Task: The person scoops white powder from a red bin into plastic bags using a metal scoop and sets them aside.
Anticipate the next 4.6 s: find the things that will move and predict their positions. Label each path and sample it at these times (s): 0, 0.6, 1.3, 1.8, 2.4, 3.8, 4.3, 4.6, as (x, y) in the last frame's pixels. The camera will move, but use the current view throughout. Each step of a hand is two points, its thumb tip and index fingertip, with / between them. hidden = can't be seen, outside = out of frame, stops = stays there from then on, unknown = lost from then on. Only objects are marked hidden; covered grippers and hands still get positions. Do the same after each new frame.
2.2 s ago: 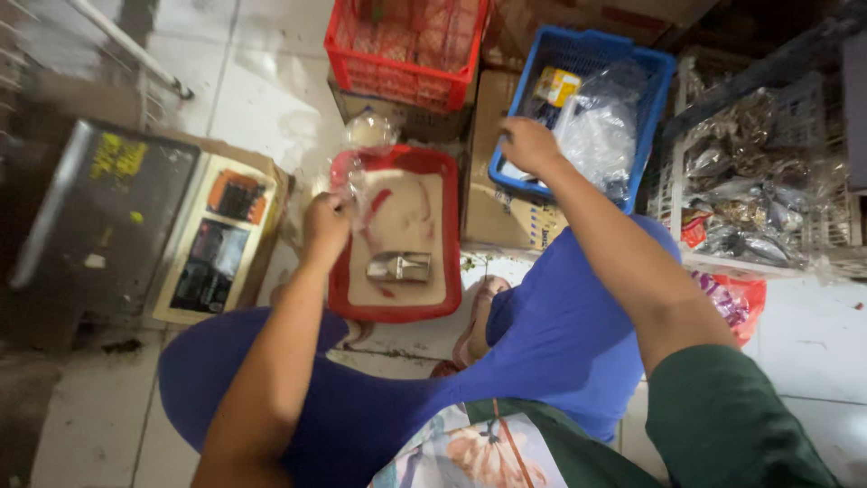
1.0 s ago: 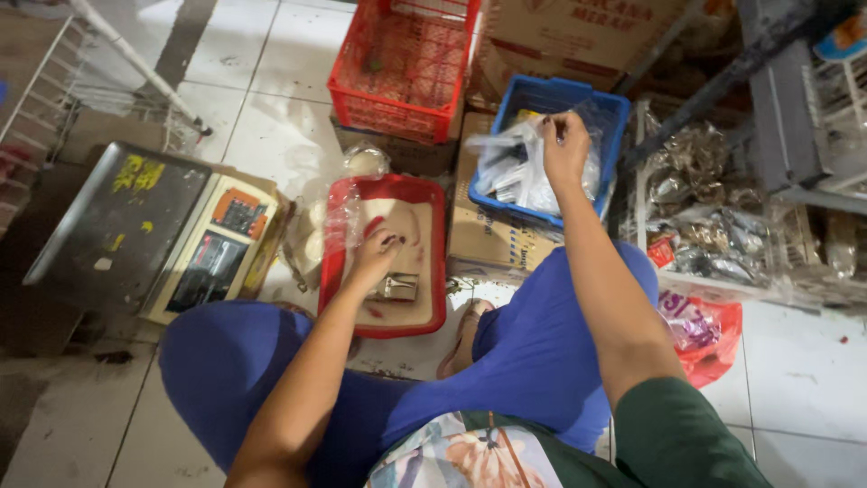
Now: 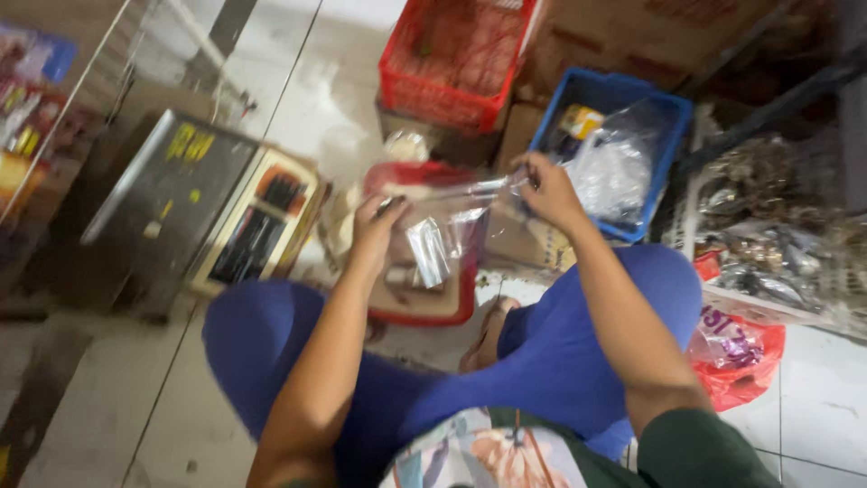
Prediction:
clear plastic bag: (444, 224) (465, 186) (470, 176) (410, 232) (427, 248) (447, 233) (436, 230) (442, 225)
left hand: (404, 206)/(405, 204) (379, 201)/(381, 195) (369, 191)/(370, 186) (439, 229)/(438, 217) (402, 221)/(401, 217) (454, 254)/(452, 230) (419, 225)/(423, 220) (449, 244)/(449, 229)
right hand: (523, 188)/(512, 174) (558, 174)/(561, 166) (582, 155)/(585, 168) (464, 215)/(464, 211) (448, 236)/(454, 232) (472, 225)/(465, 211) (461, 225)/(455, 212) (465, 217)/(468, 205)

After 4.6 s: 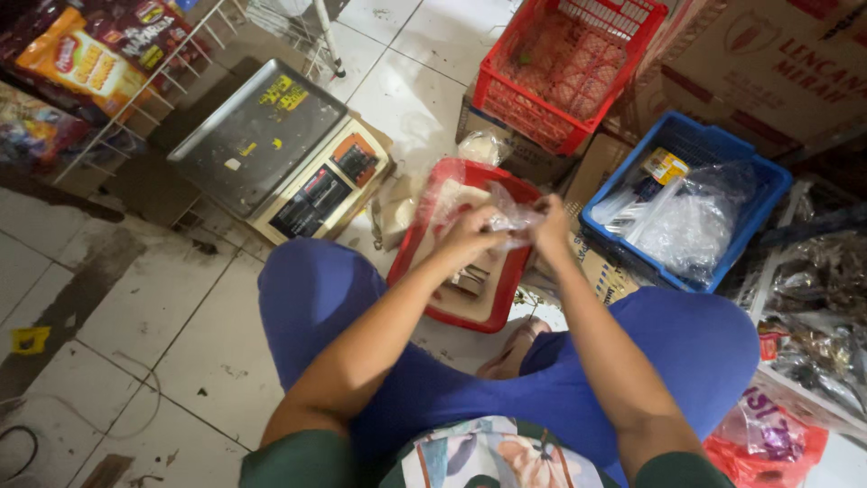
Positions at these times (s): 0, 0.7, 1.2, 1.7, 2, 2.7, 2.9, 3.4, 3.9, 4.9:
metal scoop: (466, 282) (466, 282) (440, 285) (470, 226) (465, 237) (441, 275) (434, 286) hidden hidden (497, 238)
clear plastic bag: (501, 214) (427, 197) (417, 165) (422, 171) (420, 166) (421, 165) (422, 164) (422, 180) (425, 176) (447, 190)
left hand: (507, 234)/(509, 219) (427, 174)/(426, 165) (418, 168)/(410, 159) (420, 174)/(416, 165) (423, 171)/(420, 163) (420, 168)/(420, 161) (421, 167)/(416, 158) (421, 172)/(414, 165) (423, 173)/(420, 165) (452, 179)/(446, 167)
right hand: (523, 212)/(530, 201) (452, 199)/(445, 182) (448, 289)/(456, 290) (478, 230)/(477, 223) (475, 249)/(480, 245) (438, 267)/(437, 268) (443, 289)/(438, 285) (463, 305)/(467, 306) (423, 287)/(429, 291) (520, 220)/(518, 224)

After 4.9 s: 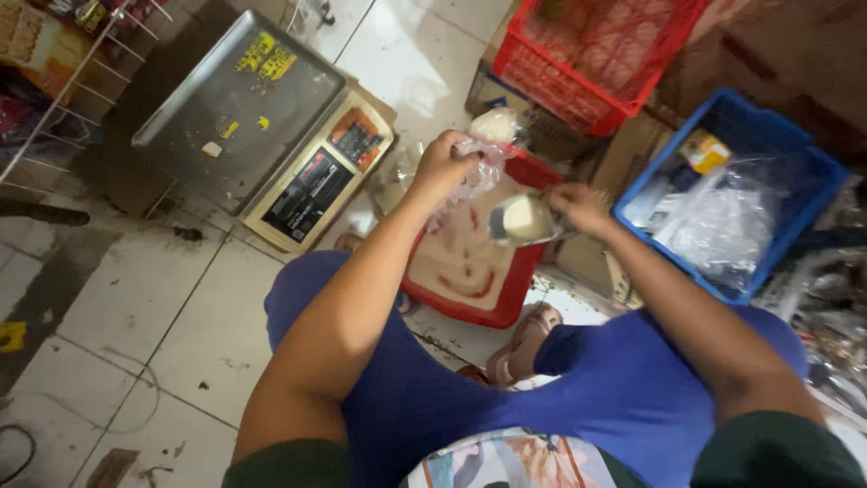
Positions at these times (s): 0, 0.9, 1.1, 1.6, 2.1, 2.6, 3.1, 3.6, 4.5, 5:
metal scoop: (523, 220) (590, 121) (555, 140) (519, 222) (505, 198) (488, 181) (442, 263) (438, 256) (540, 186) (511, 187)
clear plastic bag: (474, 169) (488, 201) (481, 195) (463, 175) (424, 146) (427, 142) (438, 160) (443, 160) (484, 210) (480, 228)
left hand: (481, 158)/(474, 142) (490, 136)/(499, 133) (478, 147)/(489, 137) (456, 144)/(458, 141) (407, 125)/(404, 118) (412, 126)/(410, 120) (427, 132)/(431, 135) (434, 134)/(434, 143) (496, 162)/(506, 156) (483, 167)/(494, 159)
right hand: (549, 198)/(545, 201) (517, 149)/(535, 144) (540, 147)/(557, 139) (518, 224)/(527, 224) (501, 206)/(504, 212) (483, 190)/(480, 186) (445, 271)/(448, 270) (456, 241)/(457, 251) (558, 170)/(568, 165) (510, 174)/(521, 165)

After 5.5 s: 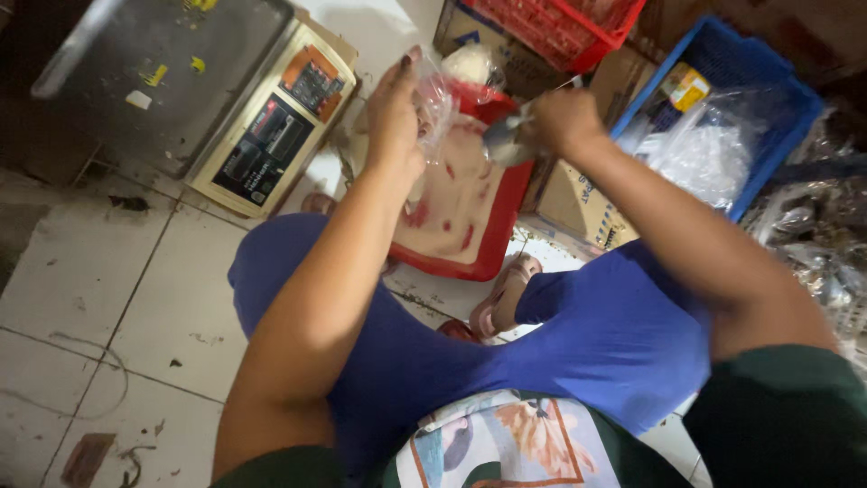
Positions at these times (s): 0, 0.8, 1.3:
metal scoop: (512, 137) (454, 171) (467, 156)
clear plastic bag: (428, 125) (416, 100) (414, 107)
left hand: (410, 62)/(419, 55) (393, 66)/(404, 70) (396, 74)/(404, 83)
right hand: (531, 131)/(548, 130) (452, 177)/(446, 172) (472, 161)/(474, 163)

